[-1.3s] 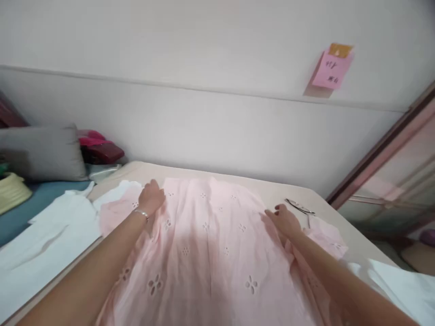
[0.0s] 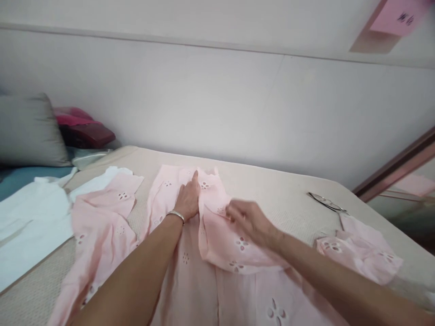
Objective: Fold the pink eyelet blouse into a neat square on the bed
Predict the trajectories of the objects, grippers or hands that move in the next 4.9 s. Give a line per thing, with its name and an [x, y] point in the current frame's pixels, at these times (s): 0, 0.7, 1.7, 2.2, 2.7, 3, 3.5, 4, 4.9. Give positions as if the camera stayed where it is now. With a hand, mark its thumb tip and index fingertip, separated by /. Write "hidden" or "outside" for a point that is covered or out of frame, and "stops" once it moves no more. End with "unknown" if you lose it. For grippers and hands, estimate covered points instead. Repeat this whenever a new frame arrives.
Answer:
pink eyelet blouse: [214, 267] [206, 259] [217, 262] [217, 262] [213, 262] [209, 262] [210, 264] [212, 268] [254, 323]
left hand: [203, 193]/[200, 175] [197, 193]/[197, 191] [198, 188]/[189, 174] [201, 191]/[198, 190] [187, 186]/[175, 182] [187, 186]/[173, 181] [187, 186]/[173, 180] [186, 186]/[172, 180] [219, 218]/[217, 202]
right hand: [229, 207]/[232, 219] [220, 159]/[220, 157] [269, 178]/[270, 184] [269, 184]/[274, 181] [229, 185]/[230, 178] [225, 177]/[231, 171] [223, 181]/[230, 173] [262, 216]/[263, 203] [250, 262]/[251, 230]

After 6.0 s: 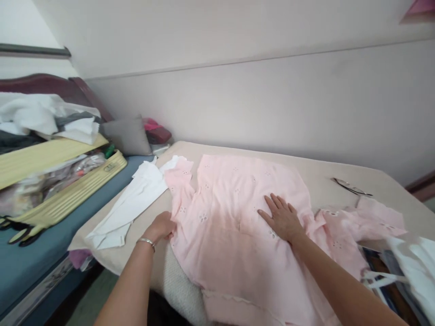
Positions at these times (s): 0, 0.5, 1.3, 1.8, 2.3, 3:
pink eyelet blouse: [243, 231] [235, 227] [224, 207] [239, 208] [248, 206] [249, 228]
left hand: [176, 225]/[175, 225] [172, 226]/[171, 223] [178, 222]/[182, 220] [209, 223]/[208, 224] [223, 243]/[226, 235] [214, 241]/[225, 243]
right hand: [261, 210]/[266, 197] [262, 209]/[266, 197] [198, 171]/[201, 169] [228, 166]/[228, 168] [200, 165]/[206, 166] [272, 172]/[271, 174]

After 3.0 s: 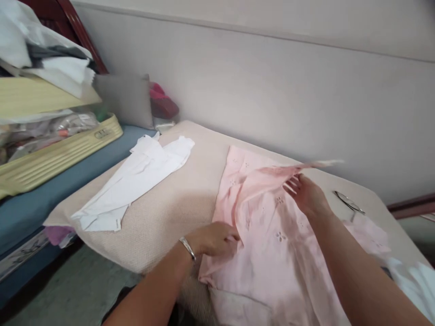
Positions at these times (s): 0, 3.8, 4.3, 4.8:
pink eyelet blouse: [268, 231] [262, 230] [265, 225] [263, 222]
left hand: [231, 240]/[241, 243] [229, 262]/[232, 261] [234, 254]/[236, 260] [230, 253]/[233, 253]
right hand: [297, 175]/[295, 178] [258, 155]/[263, 155] [247, 160]/[250, 160] [248, 157]/[252, 155]

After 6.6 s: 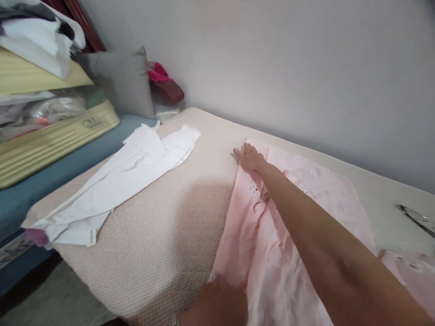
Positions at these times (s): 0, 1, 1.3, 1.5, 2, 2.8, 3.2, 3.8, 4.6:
pink eyelet blouse: [282, 244] [302, 269] [299, 264] [296, 262] [291, 256] [288, 250] [297, 269] [317, 299] [330, 295]
left hand: [236, 305]/[240, 296] [268, 325]/[251, 308] [243, 316]/[243, 303] [239, 303]/[243, 296] [240, 295]/[237, 272] [228, 298]/[239, 256] [205, 261]/[210, 258] [201, 269]/[203, 267] [257, 268]/[253, 238]

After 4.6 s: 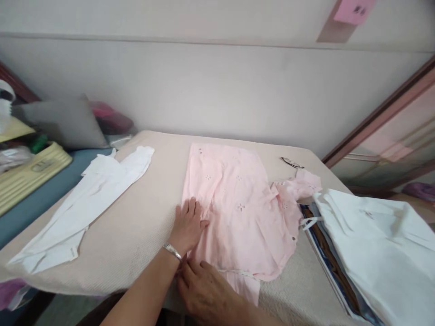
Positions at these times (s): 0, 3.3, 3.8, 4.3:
pink eyelet blouse: [235, 208] [214, 210] [216, 209] [218, 208]
right hand: [183, 292]/[179, 277] [218, 160]/[219, 160] unknown

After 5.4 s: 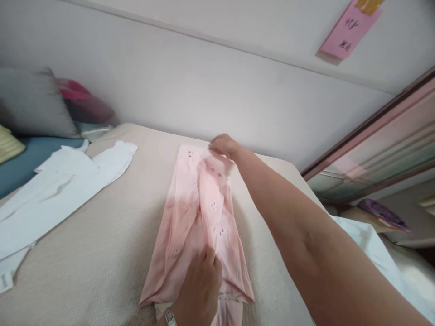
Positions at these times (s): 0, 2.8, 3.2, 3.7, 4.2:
pink eyelet blouse: [199, 226] [206, 224] [207, 221] stops
left hand: [212, 279]/[219, 275] [146, 132]/[146, 127] [211, 137]/[211, 136] [214, 180]/[211, 181] [223, 187]/[219, 182]
right hand: [213, 147]/[212, 145] [212, 260]/[210, 256] [214, 266]/[210, 261] [217, 256]/[217, 257] [212, 271]/[213, 263]

